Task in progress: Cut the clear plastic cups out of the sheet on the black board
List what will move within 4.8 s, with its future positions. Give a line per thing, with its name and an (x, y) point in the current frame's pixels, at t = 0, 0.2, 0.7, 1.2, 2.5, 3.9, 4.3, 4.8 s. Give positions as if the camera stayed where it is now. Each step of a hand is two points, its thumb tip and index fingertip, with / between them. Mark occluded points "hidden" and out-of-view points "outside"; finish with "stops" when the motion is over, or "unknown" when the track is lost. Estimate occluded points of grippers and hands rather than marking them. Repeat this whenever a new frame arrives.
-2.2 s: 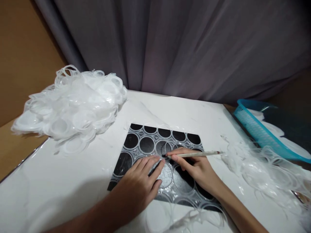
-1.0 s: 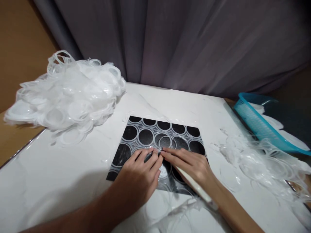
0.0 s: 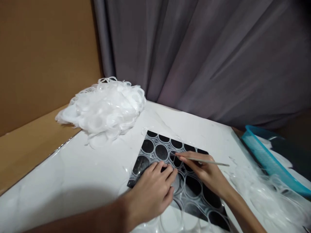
white craft knife: (200, 160) (202, 163) (202, 164) (202, 163) (212, 163) (182, 176) (178, 178) (179, 170)
clear plastic sheet with molded circles: (177, 185) (174, 181) (174, 181) (174, 183) (177, 185) (169, 182) stops
bunch of clear plastic rings: (175, 157) (176, 158) (177, 161) (177, 161) (181, 154) (163, 152) (160, 151) (159, 150)
left hand: (174, 187)/(178, 171) (165, 168)/(175, 151) (156, 153)/(157, 129) (147, 162)/(163, 160) (174, 190)/(178, 173) (166, 183)/(162, 166) (164, 184)/(160, 164) (164, 185)/(160, 163)
right hand: (183, 159)/(176, 154) (184, 163)/(179, 158) (185, 165)/(179, 162) (186, 163)/(180, 162) (189, 157)/(184, 153) (168, 168)/(161, 160) (168, 164)/(158, 155) (166, 162)/(158, 153)

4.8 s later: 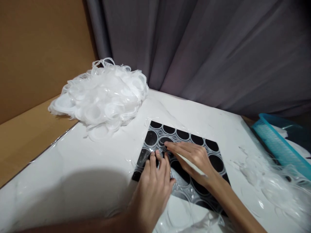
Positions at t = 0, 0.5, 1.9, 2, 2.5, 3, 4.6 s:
white craft knife: (189, 162) (181, 136) (188, 144) (194, 133) (238, 147) (217, 167) outside
clear plastic sheet with molded circles: (178, 176) (177, 173) (176, 173) (174, 170) (181, 174) (189, 177) (183, 170)
bunch of clear plastic rings: (165, 142) (154, 136) (158, 125) (168, 122) (187, 136) (185, 173) (228, 178)
left hand: (172, 177)/(166, 156) (177, 179)/(169, 155) (174, 183)/(156, 152) (174, 184)/(156, 152) (163, 176)/(153, 154) (174, 166)/(175, 148) (167, 197)/(182, 174)
right hand: (174, 154)/(164, 145) (163, 138)/(159, 135) (172, 134)/(164, 125) (180, 125)/(174, 118) (203, 141)/(198, 137) (200, 169)/(189, 166) (252, 189)/(242, 181)

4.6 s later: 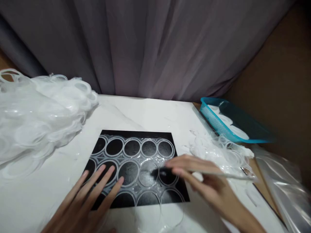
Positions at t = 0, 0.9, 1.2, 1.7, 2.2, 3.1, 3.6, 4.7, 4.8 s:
white craft knife: (209, 172) (194, 153) (195, 156) (192, 176) (193, 133) (175, 156) (176, 159) (164, 137) (157, 147)
bunch of clear plastic rings: (155, 172) (170, 151) (170, 151) (165, 148) (160, 149) (151, 151) (150, 150) (140, 132) (135, 137)
left hand: (114, 215)/(123, 183) (167, 183)/(170, 161) (167, 185)/(169, 162) (168, 188)/(170, 164) (162, 189)/(165, 162) (148, 188)/(150, 163) (147, 188)/(150, 163) (151, 192)/(150, 165) (152, 193)/(150, 167)
right hand: (174, 174)/(165, 171) (177, 156)/(172, 155) (177, 158)/(171, 157) (179, 157)/(167, 148) (176, 127)/(169, 122) (158, 159)/(152, 158) (158, 161)/(151, 159) (147, 133)/(144, 130) (139, 143)/(135, 139)

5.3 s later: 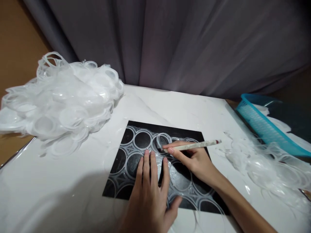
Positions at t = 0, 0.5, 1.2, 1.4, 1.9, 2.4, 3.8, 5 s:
white craft knife: (192, 146) (191, 157) (201, 107) (178, 133) (166, 139) (167, 141) (166, 146) (182, 96)
clear plastic sheet with molded circles: (158, 170) (156, 172) (157, 172) (159, 172) (159, 171) (161, 173) (161, 175) (165, 168)
bunch of clear plastic rings: (163, 142) (162, 144) (176, 96) (147, 122) (141, 137) (138, 139) (139, 139) (157, 97)
left hand: (178, 191)/(167, 159) (182, 193)/(166, 161) (182, 194)/(166, 158) (183, 194)/(168, 159) (185, 214)/(149, 154) (184, 208)/(149, 155) (182, 204)/(150, 155) (175, 206)/(153, 155)
right hand: (169, 150)/(164, 148) (168, 156)/(160, 153) (185, 101)/(181, 95) (157, 125)/(152, 121) (146, 145)/(144, 143) (146, 146)/(142, 144) (145, 148)/(139, 147) (160, 94)/(162, 92)

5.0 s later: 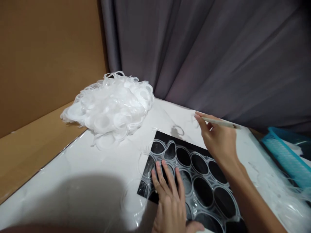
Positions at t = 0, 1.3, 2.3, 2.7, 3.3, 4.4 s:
white craft knife: (218, 122) (188, 155) (219, 117) (220, 189) (227, 195) (230, 203)
clear plastic sheet with molded circles: (186, 184) (186, 192) (182, 187) (181, 178) (181, 181) (181, 181)
bunch of clear plastic rings: (191, 116) (160, 151) (194, 102) (183, 203) (185, 192) (191, 194)
left hand: (195, 227)/(178, 168) (169, 193)/(165, 167) (164, 198)/(164, 165) (184, 217)/(182, 164) (171, 155)/(189, 184) (188, 206)/(195, 187)
right hand: (197, 116)/(196, 113) (169, 158)/(165, 157) (204, 109)/(198, 105) (200, 196)/(186, 186) (210, 193)/(193, 188) (203, 194)/(197, 192)

